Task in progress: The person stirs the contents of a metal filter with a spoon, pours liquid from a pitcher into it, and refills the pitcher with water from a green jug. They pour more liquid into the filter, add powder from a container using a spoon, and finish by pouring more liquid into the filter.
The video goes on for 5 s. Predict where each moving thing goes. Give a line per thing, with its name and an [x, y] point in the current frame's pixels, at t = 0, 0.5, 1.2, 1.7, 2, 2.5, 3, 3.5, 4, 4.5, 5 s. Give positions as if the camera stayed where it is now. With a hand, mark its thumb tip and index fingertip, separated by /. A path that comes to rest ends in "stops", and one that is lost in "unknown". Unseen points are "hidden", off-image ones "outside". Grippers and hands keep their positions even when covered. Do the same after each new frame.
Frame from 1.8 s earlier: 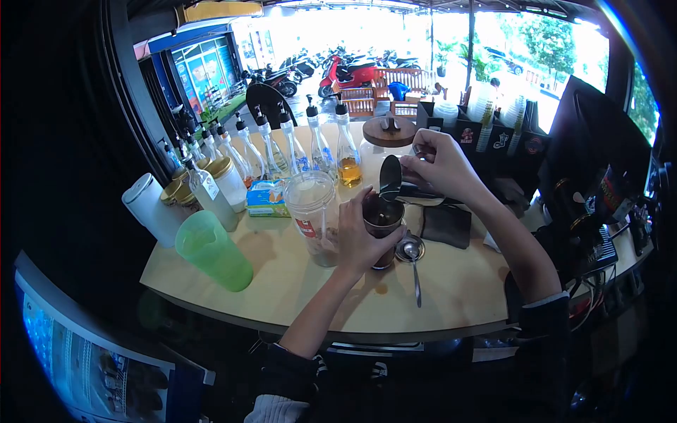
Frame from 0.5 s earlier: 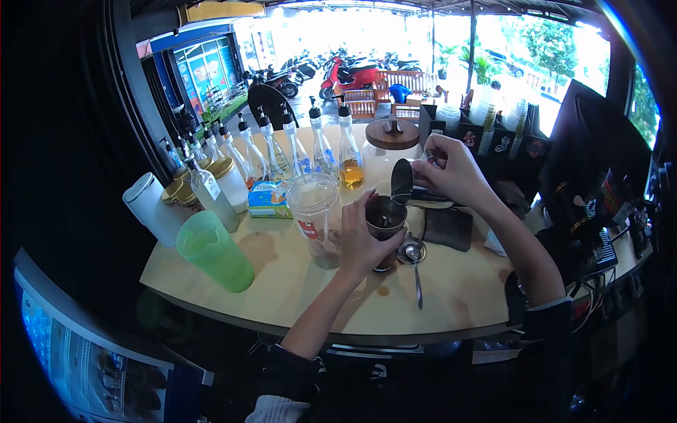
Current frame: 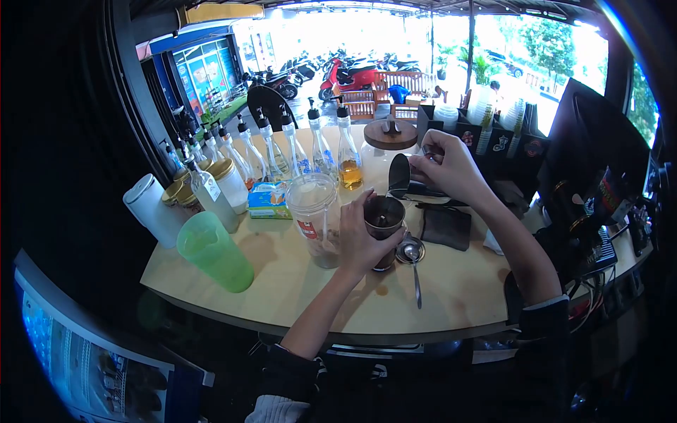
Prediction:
stainless steel pitcher: [417, 178] [447, 200] [453, 246] [439, 252] stops
metal spoon: [416, 273] [416, 273] [416, 273] [416, 273] [416, 273] [423, 260] [416, 206] [401, 206] [400, 208] [397, 213] [395, 224]
left hand: [402, 229]/[370, 187] [401, 227]/[370, 187] [402, 228]/[371, 188] [402, 228]/[372, 188] [402, 228]/[372, 187] [402, 228]/[371, 187] [402, 230]/[371, 188] [399, 230]/[373, 188] [399, 229]/[373, 188] [401, 233]/[362, 183] [395, 228]/[362, 170]
right hand: [412, 155]/[429, 154] [453, 174]/[465, 183] [471, 233]/[473, 241] [464, 245]/[465, 251] [428, 283]/[419, 274] [418, 280]/[416, 274] [420, 208]/[418, 202] [398, 208]/[396, 204] [399, 208]/[398, 204] [405, 231]/[399, 210] [408, 245]/[397, 225]

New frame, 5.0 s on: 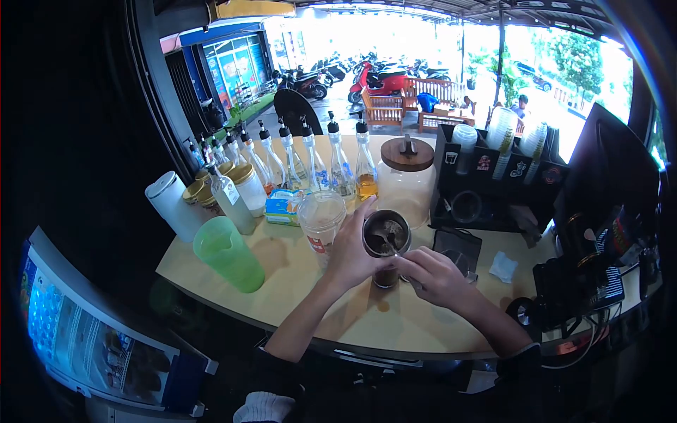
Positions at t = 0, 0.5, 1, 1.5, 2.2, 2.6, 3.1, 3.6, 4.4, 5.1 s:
metal spoon: [396, 252] [406, 243] [410, 241] [414, 248] [419, 229] [416, 225] [409, 233] [410, 235] [412, 238] [412, 246]
left hand: [398, 253]/[371, 194] [394, 256]/[381, 189] [389, 256]/[392, 192] [386, 254]/[393, 199] [385, 253]/[398, 204] [387, 252]/[398, 206] [399, 252]/[401, 194] stops
right hand: [406, 272]/[396, 254] [416, 264]/[406, 246] [418, 262]/[411, 244] [420, 258]/[414, 249] [424, 226]/[416, 230] [423, 222]/[417, 228] [420, 259]/[414, 241] [413, 261]/[410, 244] [410, 261]/[410, 245] [415, 273]/[407, 255]

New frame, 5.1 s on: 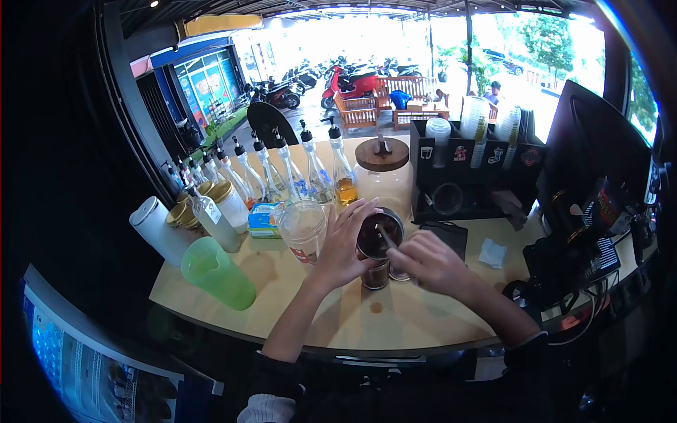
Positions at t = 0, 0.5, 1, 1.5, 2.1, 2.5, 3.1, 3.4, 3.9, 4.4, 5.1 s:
metal spoon: [392, 245] [395, 242] [403, 255] [399, 235] [405, 228] [403, 224] [403, 221] [404, 220] [401, 217] [394, 212] [395, 212]
left hand: [381, 258]/[374, 196] [380, 259]/[374, 197] [370, 254]/[380, 196] [367, 253]/[381, 198] [367, 254]/[383, 202] [370, 253]/[389, 208] [365, 252]/[389, 197] [365, 251]/[388, 194] [368, 251]/[386, 194] [364, 249]/[385, 192] [371, 255]/[372, 188]
right hand: [401, 271]/[390, 255] [407, 263]/[398, 248] [400, 263]/[393, 252] [405, 241]/[395, 236] [409, 224]/[395, 228] [405, 222]/[397, 224] [407, 218]/[399, 223] [406, 217]/[400, 223] [400, 213]/[395, 215] [391, 210]/[389, 214] [390, 208]/[386, 213]

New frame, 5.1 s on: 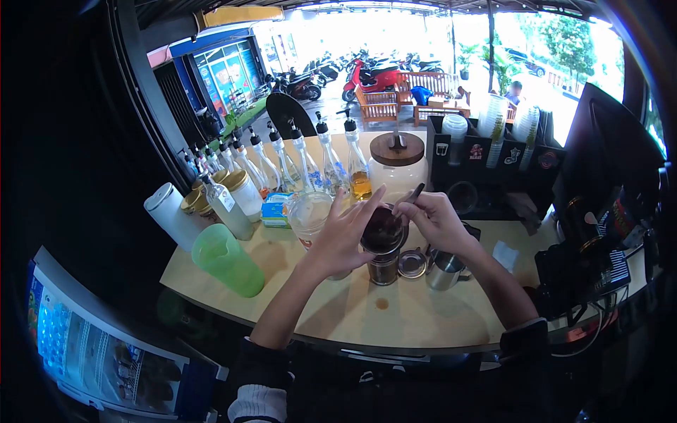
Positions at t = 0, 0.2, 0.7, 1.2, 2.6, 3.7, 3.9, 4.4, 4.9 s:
stainless steel pitcher: [443, 269] [443, 269] [443, 269] [443, 269] [448, 261] [407, 197] stops
metal spoon: [404, 208] [405, 211] [416, 210] [409, 217] [357, 207] [352, 213] stops
left hand: [379, 250]/[382, 182] [379, 250]/[376, 181] [384, 252]/[370, 177] [389, 255]/[368, 183] [361, 207]/[362, 200] [358, 215]/[358, 210] [358, 215]/[359, 210] unknown
right hand: [399, 204]/[395, 209] [402, 205]/[398, 210] [422, 197]/[417, 200] [411, 210]/[413, 210] [471, 251]/[470, 259] [406, 177]/[424, 174] [403, 176]/[420, 174] [403, 177]/[421, 173] [398, 178]/[415, 170]

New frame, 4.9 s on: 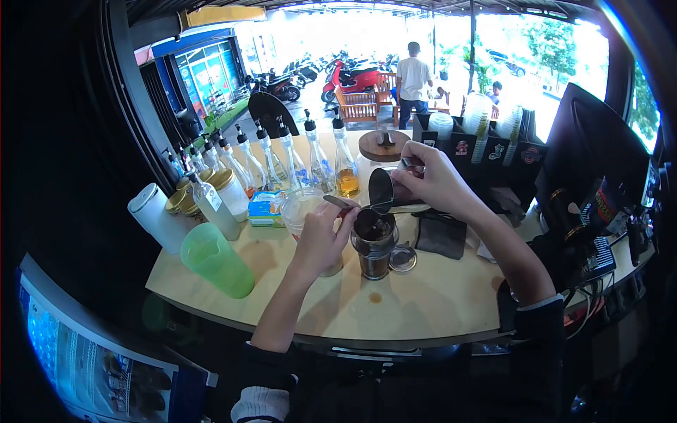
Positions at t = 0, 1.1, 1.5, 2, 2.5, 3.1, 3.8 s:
stainless steel pitcher: [400, 190] [402, 194] [404, 195] [409, 203] [409, 200] [399, 196] [406, 193]
metal spoon: [349, 207] [345, 208] [337, 208] [335, 208] [331, 209] [326, 210] [324, 208]
right hand: [394, 171]/[409, 164] [394, 175]/[414, 170] [399, 176]/[415, 169] [406, 185]/[422, 182] [406, 182]/[423, 178] [396, 179]/[411, 173] [403, 176]/[421, 170]

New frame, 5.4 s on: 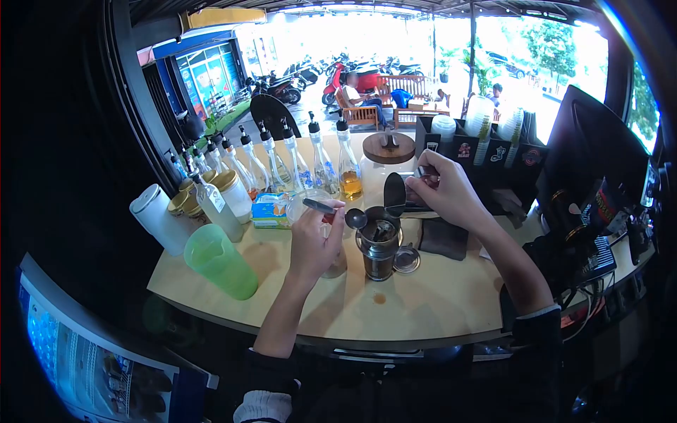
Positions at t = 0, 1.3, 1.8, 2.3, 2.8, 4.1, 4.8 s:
stainless steel pitcher: [414, 196] [415, 190] [413, 195] [413, 199] [442, 226] [423, 247] hidden
metal spoon: [333, 210] [330, 213] [335, 212] [335, 213] [342, 216] [375, 221] [392, 221]
left hand: [341, 209]/[339, 201] [338, 210]/[337, 203] [344, 211]/[343, 203] [344, 211]/[341, 205] [351, 214]/[350, 208] [378, 218]/[376, 208] [390, 250]/[367, 203]
right hand: [410, 176]/[425, 174] [404, 173]/[423, 170] [404, 177]/[421, 174] [404, 183]/[421, 178] [453, 204]/[462, 211] [427, 232]/[437, 198] [401, 227]/[397, 221]

